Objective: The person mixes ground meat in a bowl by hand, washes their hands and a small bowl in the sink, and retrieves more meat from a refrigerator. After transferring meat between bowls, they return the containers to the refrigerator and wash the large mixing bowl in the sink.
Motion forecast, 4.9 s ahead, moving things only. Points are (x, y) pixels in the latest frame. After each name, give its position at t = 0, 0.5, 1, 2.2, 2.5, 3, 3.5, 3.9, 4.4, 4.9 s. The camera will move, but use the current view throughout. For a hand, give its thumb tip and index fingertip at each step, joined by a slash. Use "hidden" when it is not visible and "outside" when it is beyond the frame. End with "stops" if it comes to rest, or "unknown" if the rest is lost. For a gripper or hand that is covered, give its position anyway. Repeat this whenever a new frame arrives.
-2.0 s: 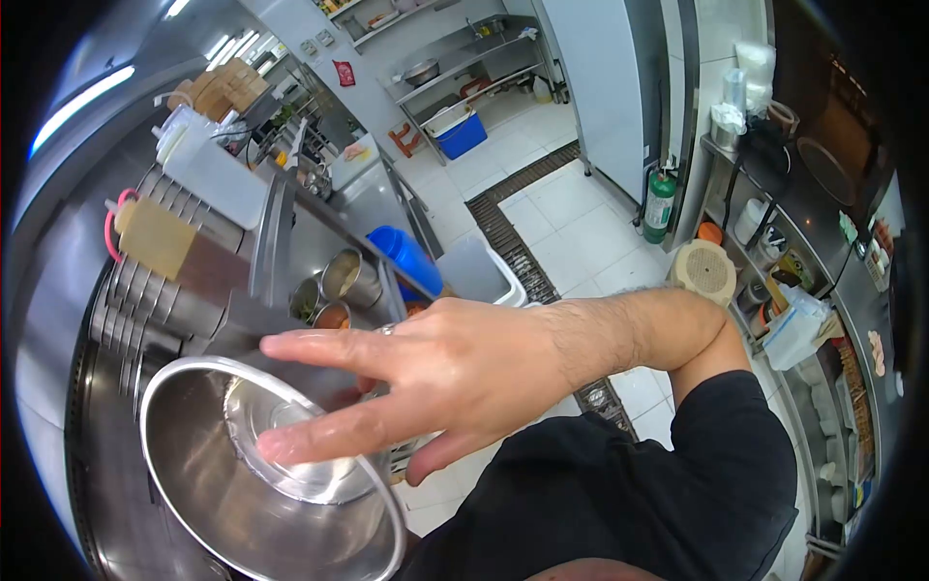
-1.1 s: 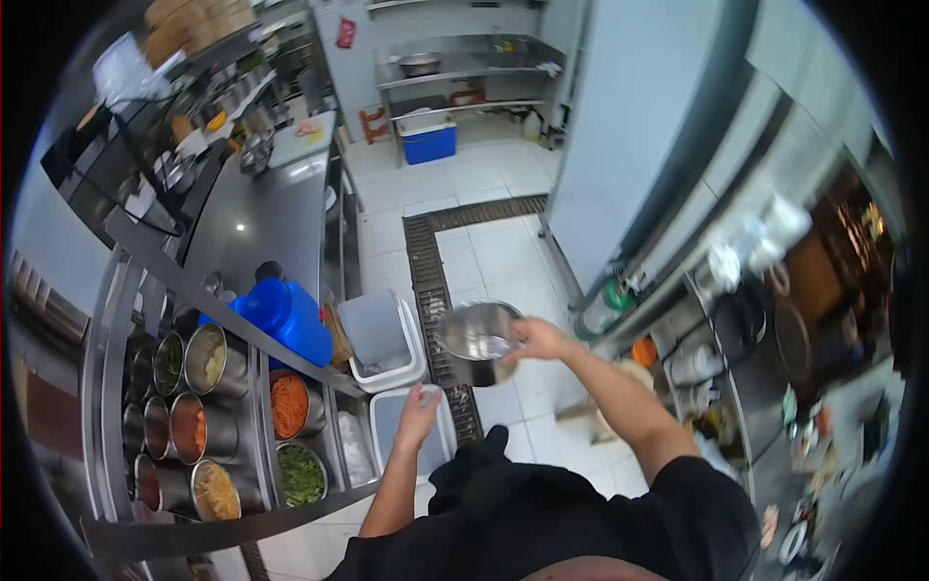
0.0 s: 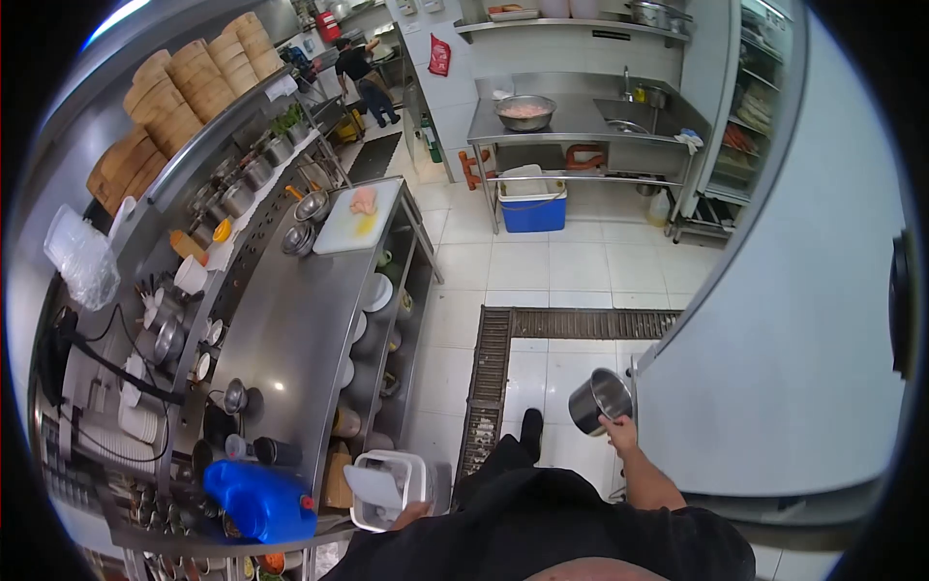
small steel pot: (599, 401) (638, 292) (650, 226) (571, 93) (548, 89) stops
ground meat: (524, 109) (524, 109) (524, 109) (524, 109) (524, 109) (524, 109) (529, 109) (530, 109) (534, 84) (546, 88)
left hand: (439, 506)/(434, 502) (471, 355)/(468, 365) (510, 258)/(505, 269) (515, 107)/(517, 120) (520, 114)/(519, 120) (508, 105)/(500, 114) (525, 103)/(512, 104) (527, 97)/(527, 110) (534, 70)/(536, 79) (541, 66)/(545, 79)
right hand: (601, 419)/(612, 424) (634, 307)/(646, 314) (648, 229)/(654, 240) (573, 101)/(577, 99) (556, 96)/(558, 94) (557, 93)/(558, 92) (536, 106)/(552, 109) (531, 96)/(536, 106) (536, 74)/(536, 77) (551, 79)/(547, 82)

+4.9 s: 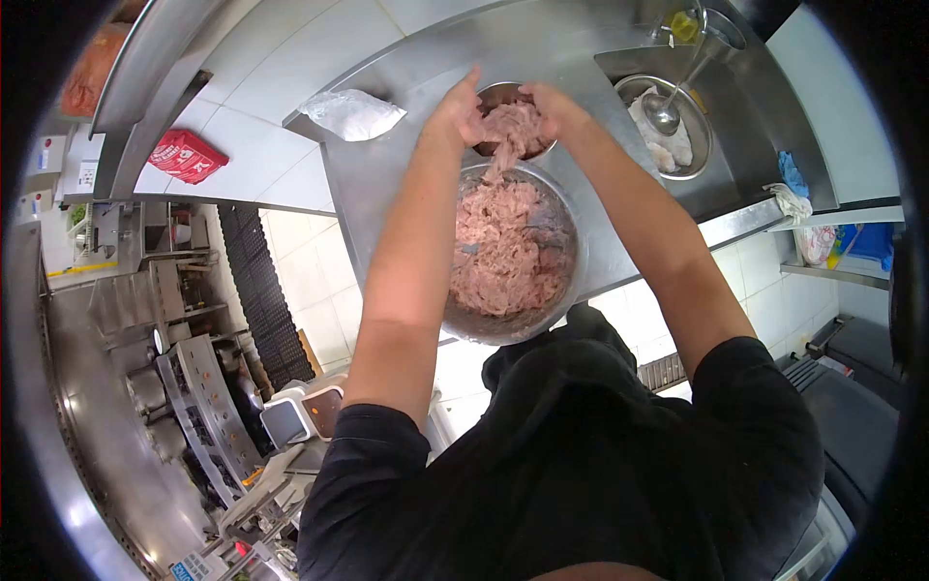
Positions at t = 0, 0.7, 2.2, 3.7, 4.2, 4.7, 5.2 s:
left hand: (479, 68)/(500, 101) (475, 192)/(468, 198) (470, 147)/(465, 142) (496, 103)/(499, 90) (494, 129)/(490, 124) (496, 122)/(489, 114) (498, 114)/(500, 107)
right hand: (516, 87)/(503, 95) (484, 210)/(498, 190) (512, 150)/(516, 142) (488, 98)/(481, 95) (511, 126)/(514, 120) (514, 107)/(506, 106) (523, 124)/(521, 123)

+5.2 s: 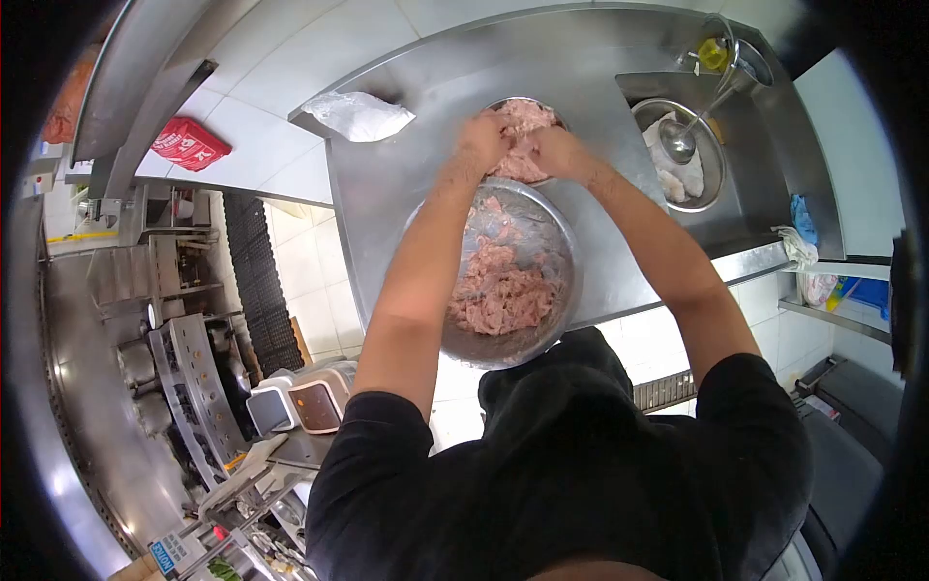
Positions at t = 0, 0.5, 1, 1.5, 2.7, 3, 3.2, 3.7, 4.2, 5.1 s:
left hand: (507, 133)/(509, 126) (484, 128)/(486, 113) (473, 281)/(457, 249) (476, 282)/(470, 270) (516, 217)/(509, 216) (492, 228)/(486, 227) (478, 207)/(472, 207) (468, 221)/(472, 203) (474, 284)/(472, 269) (474, 285)/(471, 264)
right hand: (531, 147)/(530, 144) (512, 127)/(508, 122) (496, 261)/(498, 243) (483, 262)/(485, 252) (538, 126)/(547, 121) (510, 136)/(517, 129) (492, 152)/(495, 140) (519, 275)/(524, 262) (492, 270)/(488, 253) (510, 151)/(506, 136)

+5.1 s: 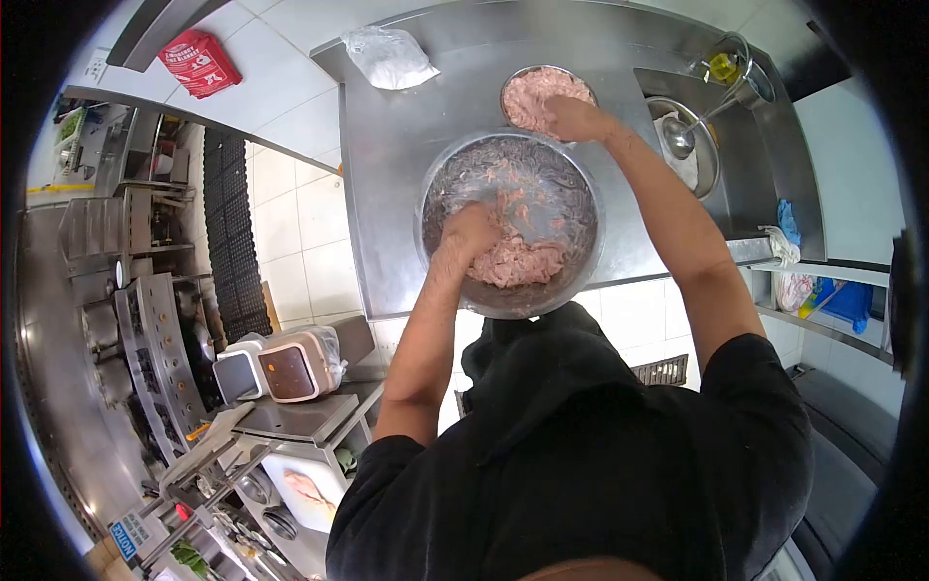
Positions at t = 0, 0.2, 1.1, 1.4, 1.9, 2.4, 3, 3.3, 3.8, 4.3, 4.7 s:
steel bowl with white fillets: (681, 147) (681, 147) (681, 147) (681, 147) (681, 147) (681, 147) (681, 147) (652, 156) (658, 182) (679, 188) (679, 188)
left hand: (497, 230)/(493, 211) (486, 217)/(476, 204) (466, 204)/(454, 187) (460, 207)/(447, 192) (480, 212)/(471, 195) (588, 198)/(573, 179) (720, 171)/(713, 158) (710, 172)/(701, 162) (712, 131)/(704, 129) (680, 103)/(677, 104) (670, 103)/(667, 104)
right hand: (549, 107)/(545, 94) (555, 85)/(554, 76) (545, 103)/(541, 99) (565, 107)/(567, 102) (539, 85)/(542, 84) (700, 150)/(696, 154) (716, 118)/(715, 123) (672, 102)/(668, 103) (673, 129)/(669, 133) (682, 120)/(679, 117) (681, 104)/(674, 99)

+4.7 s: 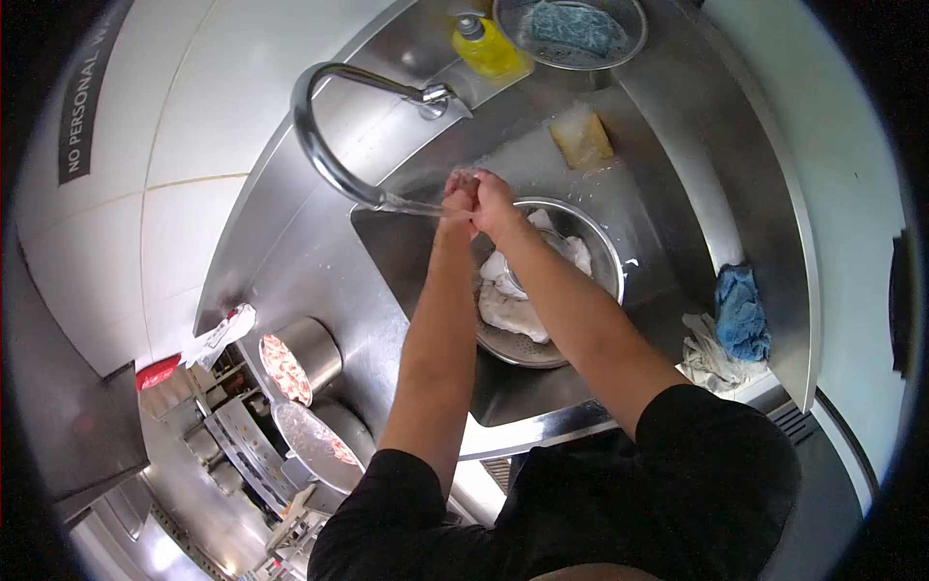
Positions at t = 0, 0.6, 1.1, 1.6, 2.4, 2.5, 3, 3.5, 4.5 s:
steel bowl with white fillets: (541, 283) (541, 283) (541, 283) (531, 267) (517, 264) (518, 262) (518, 262) (518, 262) hidden
left hand: (466, 171)/(468, 169) (476, 171)/(495, 167) (481, 180)/(498, 183) (486, 230)/(488, 231) (453, 346)/(453, 337) (441, 378)/(440, 371) (463, 429)/(464, 422) (417, 426)/(421, 417) unknown
right hand: (472, 170)/(459, 171) (480, 165)/(475, 170) (486, 179)/(493, 178) (532, 193)/(547, 182) (551, 256)/(561, 260) (569, 290)/(574, 290) (624, 444)/(625, 446) (684, 501)/(696, 493) (663, 530)/(662, 527)

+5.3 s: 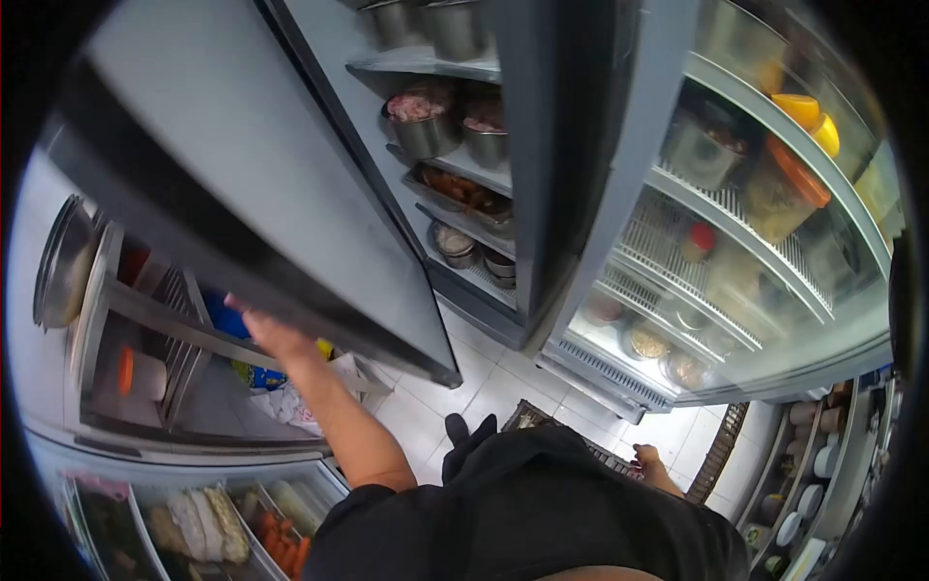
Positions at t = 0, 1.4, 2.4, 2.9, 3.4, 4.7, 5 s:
gray refrigerator door: (269, 203) (257, 183) (274, 177) (298, 197) hidden hidden hidden
steel pot of meat chunks: (488, 131) (477, 128) (432, 200) (529, 449) hidden outside outside
left hand: (234, 301)/(253, 266) (178, 296)/(189, 281) (178, 294)/(188, 280) (213, 277)/(213, 262) unknown
right hand: (631, 445)/(633, 446) (512, 120)/(517, 115) (471, 217)/(476, 212) (543, 488)/(540, 495) unknown

